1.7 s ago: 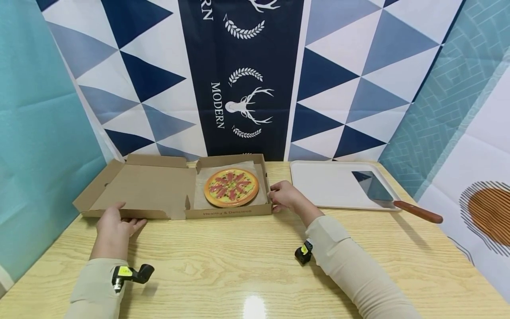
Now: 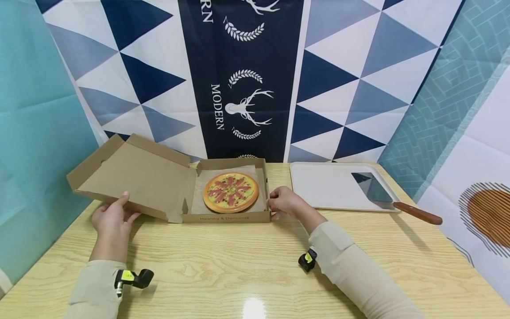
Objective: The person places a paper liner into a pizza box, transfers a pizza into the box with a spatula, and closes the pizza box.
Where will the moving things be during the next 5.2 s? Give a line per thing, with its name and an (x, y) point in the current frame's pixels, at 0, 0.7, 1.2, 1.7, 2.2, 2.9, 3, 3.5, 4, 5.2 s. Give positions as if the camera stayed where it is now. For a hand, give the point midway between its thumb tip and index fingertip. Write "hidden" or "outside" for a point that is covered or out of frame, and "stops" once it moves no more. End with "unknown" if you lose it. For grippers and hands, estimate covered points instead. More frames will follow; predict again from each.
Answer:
cardboard pizza box: (191, 187) (191, 186) (192, 185) (192, 184) (192, 184) (193, 185) (193, 185) (195, 185) (198, 184) (207, 183)
left hand: (130, 194) (132, 190) (135, 185) (137, 182) (136, 183) (136, 185) (137, 184) (140, 184) (146, 180) (163, 173)
right hand: (274, 202) (275, 211) (275, 215) (275, 219) (282, 195) (281, 178) (281, 178) (283, 180) (286, 185) (293, 192)

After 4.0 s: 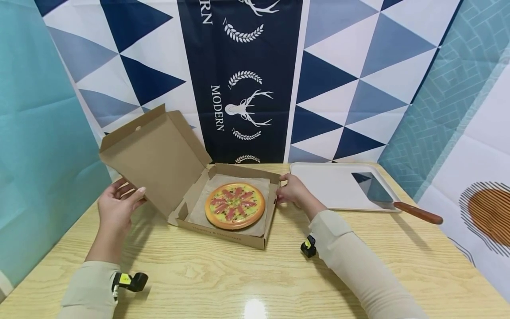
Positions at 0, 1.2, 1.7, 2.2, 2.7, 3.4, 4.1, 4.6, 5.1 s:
cardboard pizza box: (198, 186) (208, 185) (210, 184) (211, 183) (212, 183) (217, 183) (221, 184) (225, 184) (230, 184)
left hand: (146, 182) (163, 175) (167, 174) (169, 173) (171, 172) (175, 167) (181, 163) (187, 160) (191, 159)
right hand: (286, 186) (293, 193) (293, 193) (296, 181) (297, 186) (298, 193) (301, 200) (302, 203) (305, 207)

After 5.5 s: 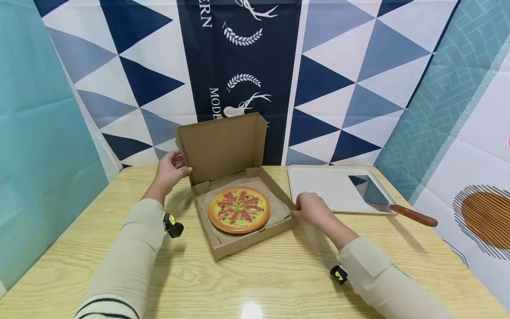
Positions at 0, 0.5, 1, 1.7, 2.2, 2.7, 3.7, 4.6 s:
cardboard pizza box: (232, 186) (237, 187) (240, 186) (241, 186) (241, 185) (242, 184) (243, 179) (244, 179)
left hand: (195, 160) (203, 159) (206, 158) (209, 159) (209, 159) (210, 157) (208, 149) (214, 146)
right hand: (304, 213) (305, 217) (304, 220) (297, 210) (289, 157) (289, 154) (294, 144) (290, 146)

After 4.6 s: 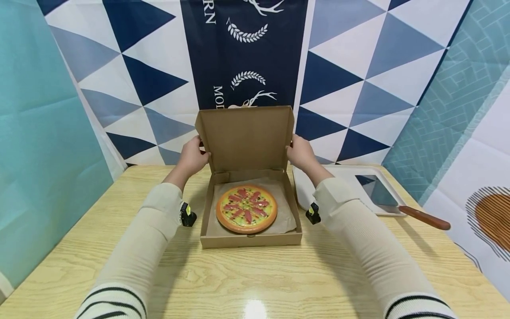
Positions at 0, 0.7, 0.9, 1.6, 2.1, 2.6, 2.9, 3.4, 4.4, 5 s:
cardboard pizza box: (248, 179) (249, 184) (249, 187) (250, 194) stops
left hand: (218, 145) (217, 156) (217, 160) (216, 166) (216, 164) (208, 153) (210, 159) (212, 162) (215, 168) (216, 173)
right hand: (296, 145) (296, 154) (297, 158) (297, 165) (300, 157) (304, 148) (302, 154) (302, 158) (302, 164) (301, 170)

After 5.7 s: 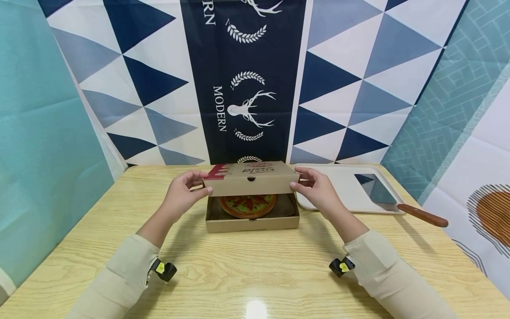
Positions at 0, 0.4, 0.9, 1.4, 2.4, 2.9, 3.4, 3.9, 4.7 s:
left hand: (219, 183) (219, 187) (220, 193) (220, 199) (222, 206) (223, 199) (233, 199) (235, 204) (235, 209)
right hand: (301, 177) (302, 182) (302, 188) (300, 195) (300, 200) (300, 193) (287, 198) (286, 202) (286, 207)

